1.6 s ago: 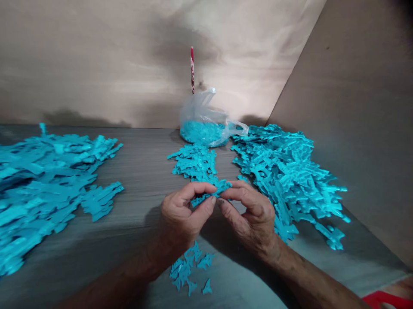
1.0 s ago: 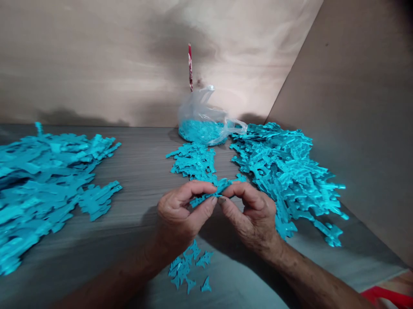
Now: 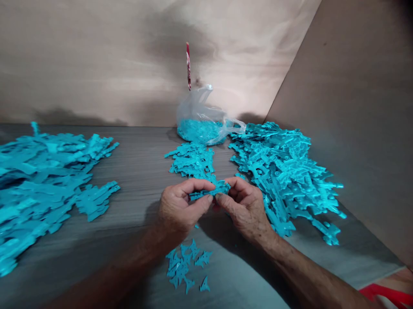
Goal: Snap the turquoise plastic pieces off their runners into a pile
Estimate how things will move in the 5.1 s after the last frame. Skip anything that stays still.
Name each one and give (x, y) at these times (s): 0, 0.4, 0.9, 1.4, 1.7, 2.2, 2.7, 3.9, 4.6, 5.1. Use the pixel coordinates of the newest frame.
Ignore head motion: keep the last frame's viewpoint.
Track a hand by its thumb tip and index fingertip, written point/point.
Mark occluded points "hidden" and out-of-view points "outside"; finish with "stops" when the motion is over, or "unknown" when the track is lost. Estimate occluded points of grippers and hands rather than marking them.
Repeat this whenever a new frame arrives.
turquoise plastic toy gun piece: hidden hidden (236, 221) (236, 221) (236, 221) (236, 221) (236, 221) (241, 223) (215, 227) (215, 227)
left hand: (212, 196)/(213, 190) (209, 198)/(212, 192) (211, 199)/(213, 189) (209, 192)/(208, 185) (211, 193)/(208, 184) (209, 190)/(207, 183) (210, 192)/(205, 181) (192, 220)/(194, 227) (193, 206)/(198, 211) (194, 208)/(200, 211)
right hand: (217, 195)/(218, 193) (220, 201)/(218, 186) (219, 198)/(221, 183) (221, 190)/(222, 185) (220, 192)/(221, 187) (221, 191)/(222, 186) (220, 193)/(220, 189) (249, 236)/(235, 221) (225, 215)/(216, 216) (212, 266)/(212, 265)

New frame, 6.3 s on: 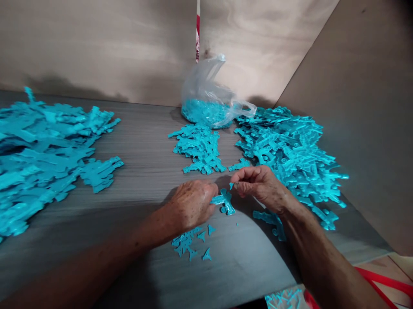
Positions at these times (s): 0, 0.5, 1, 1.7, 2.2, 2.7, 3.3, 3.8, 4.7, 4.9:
turquoise plastic toy gun piece: hidden (221, 187) (223, 183) (222, 182) (220, 183) (222, 180) stops
right hand: (234, 186)/(233, 186) (234, 187)/(234, 183) (233, 186)/(236, 181) (231, 186)/(232, 187) (232, 184)/(231, 185) (231, 185)/(229, 184) (234, 183)/(230, 185) (233, 183)/(231, 181) (231, 185)/(236, 178) (229, 185)/(237, 162)

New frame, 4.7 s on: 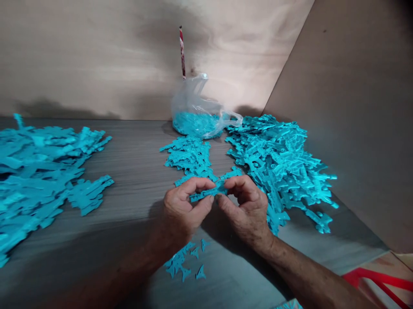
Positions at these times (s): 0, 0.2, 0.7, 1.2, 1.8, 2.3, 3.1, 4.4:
turquoise plastic toy gun piece: (212, 191) (212, 191) (211, 195) (209, 187) (213, 187) (203, 183) hidden hidden
turquoise plastic toy gun piece: (233, 173) (233, 173) (233, 173) (233, 173) (233, 173) (233, 173) (233, 173) (226, 178)
bunch of small turquoise plastic bits: (186, 260) (186, 260) (186, 260) (186, 260) (186, 260) (186, 260) (176, 262) (207, 239)
left hand: (208, 196)/(213, 189) (209, 197)/(213, 186) (206, 200)/(210, 190) (205, 191)/(206, 183) (209, 194)/(210, 187) (199, 186)/(200, 178) (192, 180)/(198, 175) (195, 186)/(203, 185)
right hand: (221, 197)/(225, 189) (220, 197)/(226, 173) (215, 201)/(219, 178) (210, 199)/(219, 175) (215, 197)/(217, 178) (220, 192)/(221, 174) (178, 299)/(171, 259) (228, 185)/(222, 184)

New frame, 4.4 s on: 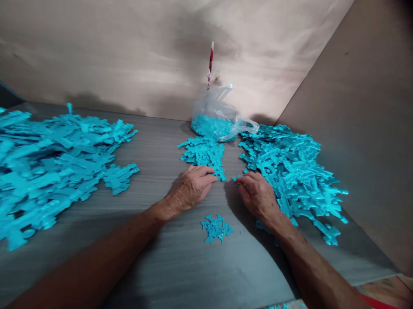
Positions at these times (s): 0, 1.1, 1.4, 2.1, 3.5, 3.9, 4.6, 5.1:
turquoise plastic toy gun piece: (240, 178) (232, 196) (232, 196) (232, 196) (232, 196) (232, 196) (232, 196) (229, 194)
small turquoise plastic trigger: hidden hidden hidden hidden (228, 197) (229, 190) (244, 182) hidden
left hand: (211, 182)/(218, 182) (217, 220)/(218, 221) (217, 220)/(214, 220) (212, 222)/(216, 220) (227, 199)/(224, 198) (232, 194)/(226, 194) (227, 204)/(224, 197) (222, 199)/(223, 198)
right hand: (240, 185)/(234, 183) (246, 182)/(241, 181) (250, 180)/(245, 179) (246, 183)/(241, 183) (236, 201)/(235, 202) (229, 198)/(228, 201) (246, 182)/(249, 187) (240, 195)/(243, 199)

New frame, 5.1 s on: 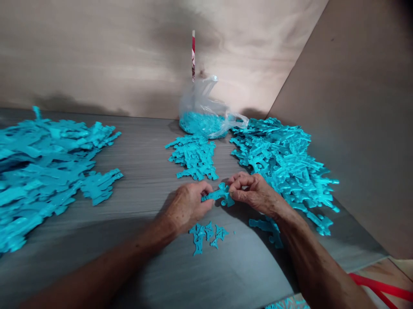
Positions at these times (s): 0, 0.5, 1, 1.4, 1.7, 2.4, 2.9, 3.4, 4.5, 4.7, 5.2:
left hand: (213, 201)/(214, 199) (217, 192)/(216, 188) (216, 193)/(220, 186) (213, 194)/(219, 187) (215, 196)/(217, 187) (214, 198)/(220, 192) (213, 196)/(219, 190) (214, 198)/(219, 187) (217, 197)/(224, 192) (215, 197)/(222, 192) (221, 198)/(221, 188)
right hand: (231, 195)/(234, 199) (229, 195)/(230, 200) (229, 195)/(230, 202) (228, 196)/(228, 201) (228, 196)/(229, 201) (228, 198)/(226, 199) (229, 196)/(228, 201) (230, 195)/(228, 202) (229, 200)/(225, 202) (229, 198)/(226, 202) (229, 197)/(230, 196)

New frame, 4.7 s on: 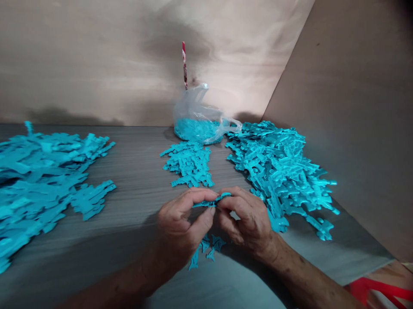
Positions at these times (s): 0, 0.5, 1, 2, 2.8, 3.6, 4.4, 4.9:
left hand: (209, 207)/(215, 201) (215, 208)/(215, 197) (213, 207)/(215, 197) (208, 204)/(215, 195) (206, 204)/(217, 195) (210, 206)/(216, 198) (216, 201)/(211, 191) (216, 205)/(213, 191)
right hand: (223, 208)/(219, 213) (223, 206)/(224, 206) (225, 204)/(222, 206) (221, 206)/(215, 206) (226, 208)/(219, 209) (223, 206)/(219, 210) (219, 205)/(221, 207) (223, 206)/(225, 205)

